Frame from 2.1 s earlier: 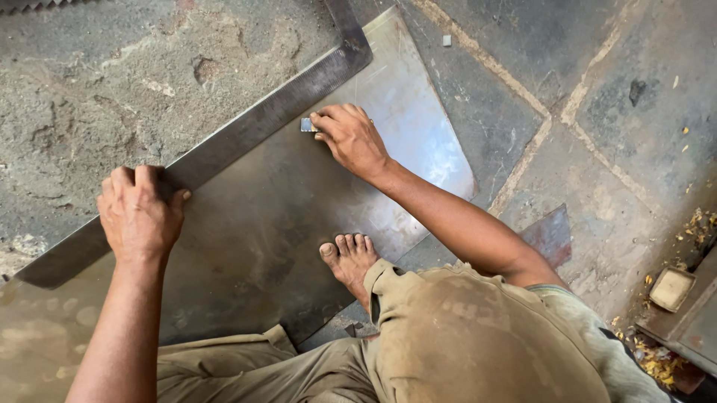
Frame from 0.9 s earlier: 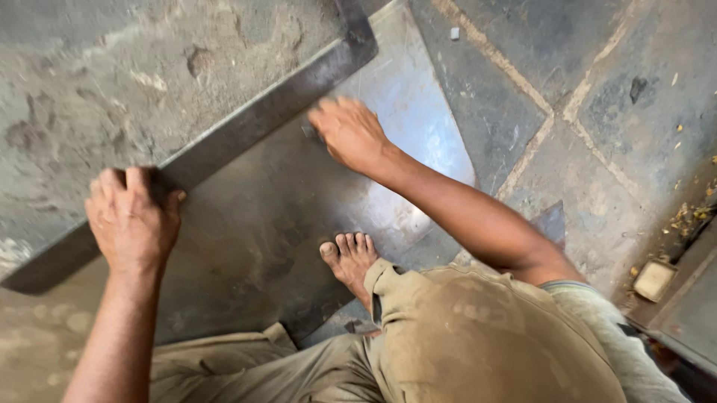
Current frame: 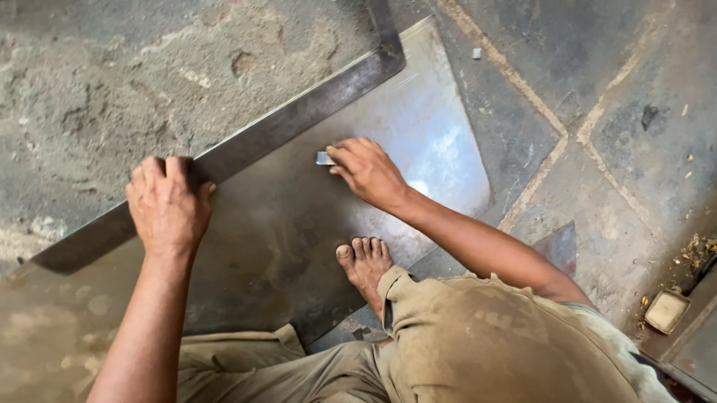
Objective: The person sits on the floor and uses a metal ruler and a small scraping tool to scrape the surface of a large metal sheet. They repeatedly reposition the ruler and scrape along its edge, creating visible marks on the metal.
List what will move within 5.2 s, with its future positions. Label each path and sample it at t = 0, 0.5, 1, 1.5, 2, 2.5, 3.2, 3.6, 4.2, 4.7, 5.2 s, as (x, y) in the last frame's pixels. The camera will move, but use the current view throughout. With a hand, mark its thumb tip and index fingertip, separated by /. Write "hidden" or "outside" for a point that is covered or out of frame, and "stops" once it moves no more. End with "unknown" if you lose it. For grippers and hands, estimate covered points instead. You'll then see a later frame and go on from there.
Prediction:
small scraping tool: (326, 159) (292, 154) (295, 185) (294, 149) (296, 159) (292, 149) (285, 151) (286, 154) (281, 157) (305, 191) (282, 177)
right hand: (334, 172)/(330, 152) (301, 165)/(296, 150) (312, 183)/(299, 177) (304, 160)/(298, 147) (313, 170)/(306, 165) (305, 156)/(296, 146) (303, 163)/(292, 154) (293, 161)/(287, 150) (290, 164)/(283, 150) (305, 186)/(300, 182) (299, 185)/(291, 176)

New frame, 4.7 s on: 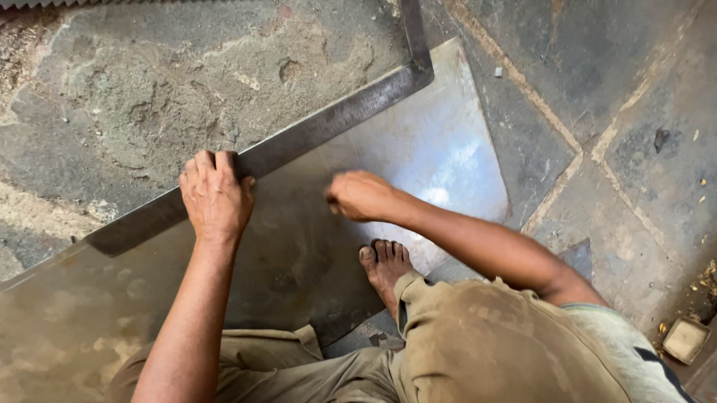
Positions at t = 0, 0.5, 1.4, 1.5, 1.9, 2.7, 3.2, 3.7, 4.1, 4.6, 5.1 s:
small scraping tool: (330, 196) (311, 181) (281, 176) (281, 175) (287, 184) (337, 104) (342, 105) (337, 107) (338, 107) (335, 112) (280, 186)
left hand: (251, 180)/(230, 162) (253, 178)/(232, 161) (256, 176)/(234, 159) (256, 176)/(235, 159) (256, 174)/(236, 157) (256, 175)/(236, 154) (191, 215)/(163, 190) (186, 217)/(159, 193) stops
right hand: (331, 191)/(327, 187) (327, 190)/(319, 180) (294, 182)/(283, 170) (296, 182)/(284, 172) (303, 191)/(290, 181) (342, 140)/(337, 111) (352, 128)/(347, 98) (349, 131)/(337, 99) (348, 131)/(339, 100) (344, 132)/(341, 105) (289, 192)/(282, 178)

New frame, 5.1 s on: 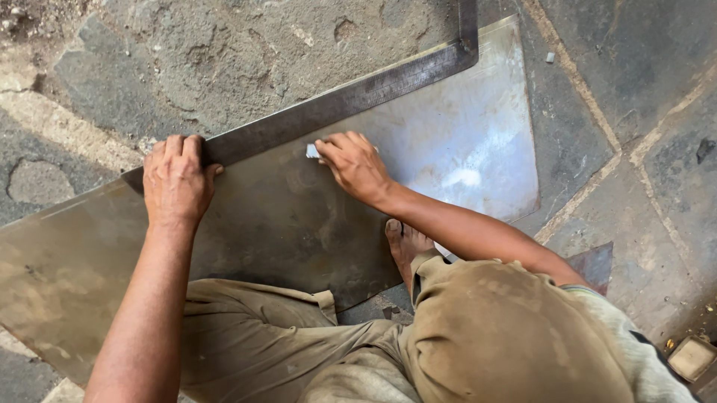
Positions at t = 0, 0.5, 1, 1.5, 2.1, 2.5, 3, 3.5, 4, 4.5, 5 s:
L-shaped steel ruler: (325, 110) (326, 110) (328, 107) (317, 109) (541, 65) (672, 114) (411, 129) (242, 134) (251, 137) stops
small scraping tool: (315, 151) (305, 143) (307, 145) (330, 111) (569, 62) (696, 104) (438, 120) (296, 127) (303, 127) (307, 126) (401, 82)
large metal sheet: (289, 206) (289, 206) (289, 206) (289, 206) (285, 195) (292, 180) (358, 154) (375, 157) stops
left hand: (221, 168)/(199, 144) (223, 167)/(200, 143) (223, 166)/(201, 141) (222, 164)/(196, 141) (78, 316)/(34, 349) (83, 304)/(43, 330) (115, 251)/(54, 230) (161, 199)/(131, 168) (160, 196)/(128, 171) (163, 195)/(128, 172) (176, 186)/(145, 166)
right hand: (323, 158)/(318, 142) (318, 150)/(311, 144) (314, 151)/(310, 139) (339, 134)/(340, 123) (541, 98)/(578, 55) (642, 136)/(692, 97) (428, 148)/(438, 112) (301, 112)/(301, 103) (313, 113)/(311, 105) (320, 115)/(318, 108) (396, 100)/(395, 75)

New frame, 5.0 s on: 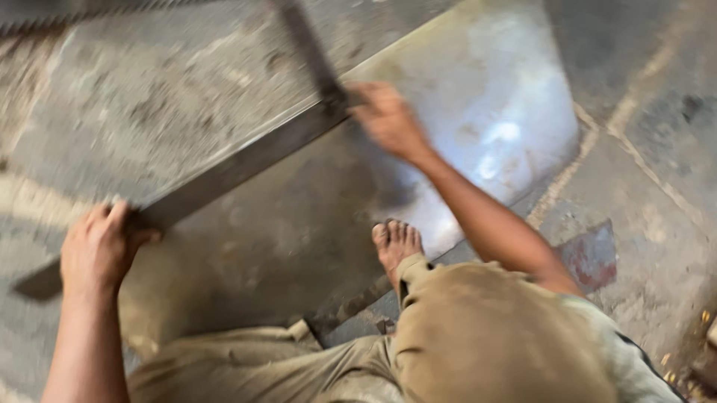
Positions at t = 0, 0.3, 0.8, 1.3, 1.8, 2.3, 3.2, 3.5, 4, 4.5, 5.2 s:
small scraping tool: (351, 98) (325, 155) (289, 164) (281, 172) (311, 218) (280, 172) (291, 163) (295, 164) (312, 202) (266, 200) (252, 190)
left hand: (158, 233)/(125, 219) (166, 232)/(137, 214) (171, 231)/(143, 209) (171, 231)/(143, 211) (169, 230)/(139, 212) (171, 230)/(142, 212) (170, 233)/(141, 214) (169, 231)/(139, 211) (172, 230)/(144, 212) (176, 228)/(148, 207) (176, 227)/(149, 206)
right hand: (350, 116)/(344, 92) (333, 166)/(326, 147) (297, 176)/(293, 161) (291, 180)/(283, 169) (318, 205)/(313, 203) (297, 185)/(286, 176) (305, 171)/(298, 162) (306, 170)/(298, 163) (322, 214)/(321, 207) (278, 207)/(268, 195) (263, 197)/(254, 185)

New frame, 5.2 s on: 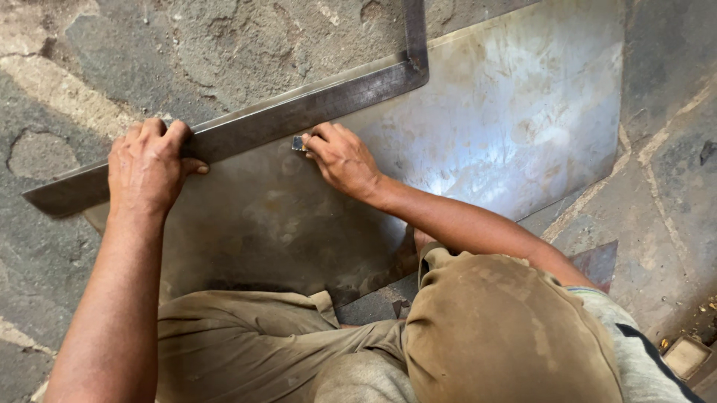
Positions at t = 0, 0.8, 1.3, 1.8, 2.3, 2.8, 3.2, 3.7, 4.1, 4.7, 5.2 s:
L-shaped steel ruler: (278, 121) (279, 119) (283, 118) (282, 118) (284, 118) (285, 117) (283, 114) (360, 158) (362, 159) (245, 117) (308, 105)
small scraping tool: (300, 143) (302, 142) (301, 159) (301, 143) (292, 141) (292, 142) (336, 200) (604, 153) (597, 151) (536, 135) (516, 143)
large metal sheet: (387, 148) (387, 148) (387, 148) (387, 148) (387, 148) (387, 148) (387, 148) (362, 145) (380, 141) (299, 131) (319, 111)
left hand: (206, 168)/(181, 139) (207, 167)/(181, 138) (206, 168)/(180, 136) (207, 168)/(181, 137) (207, 168)/(182, 137) (206, 168)/(179, 138) (203, 165)/(174, 134) (301, 220)/(289, 195) (302, 213)/(287, 190) (184, 170)/(148, 140) (246, 169)/(225, 133)
right hand: (309, 154)/(305, 139) (313, 151)/(305, 136) (320, 173)/(312, 166) (320, 153)/(315, 147) (300, 150)/(295, 136) (300, 151)/(296, 140) (343, 203)/(338, 192) (582, 148)/(598, 149) (574, 143)/(595, 147) (511, 142)/(527, 143) (493, 149)/(511, 145)

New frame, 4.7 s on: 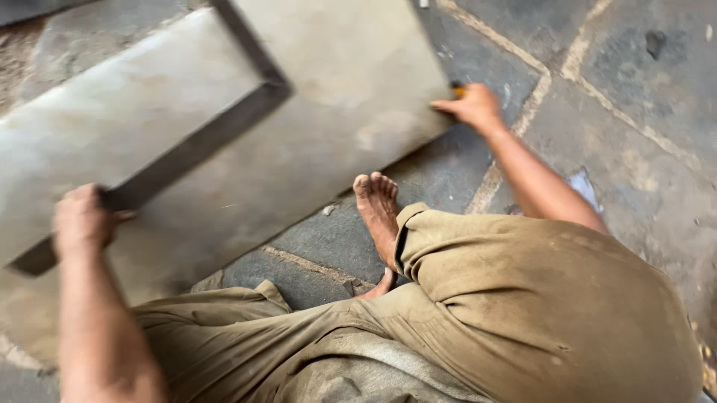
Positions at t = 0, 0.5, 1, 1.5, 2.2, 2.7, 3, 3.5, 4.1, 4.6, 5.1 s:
L-shaped steel ruler: (185, 156) (233, 130) (373, 114) (378, 126) stops
small scraping tool: (457, 90) (441, 103) (464, 75) (441, 92) (444, 87) (446, 87) (442, 96) (434, 111) (425, 130) stops
large metal sheet: (213, 151) (220, 129) (273, 108) stops
left hand: (141, 209)/(107, 193) (189, 195)/(164, 171) (320, 158)/(311, 132) (323, 170)/(310, 144) (327, 169)/(313, 146) stops
right hand: (432, 104)/(456, 100) (418, 116)/(441, 108) (456, 86)/(462, 57) (443, 105)/(438, 78) (446, 101)/(441, 76) (448, 100)/(445, 71) (402, 169)/(411, 138) (432, 157)/(428, 143) (428, 139)/(430, 128) (443, 147)/(434, 141) (429, 136)/(428, 125)

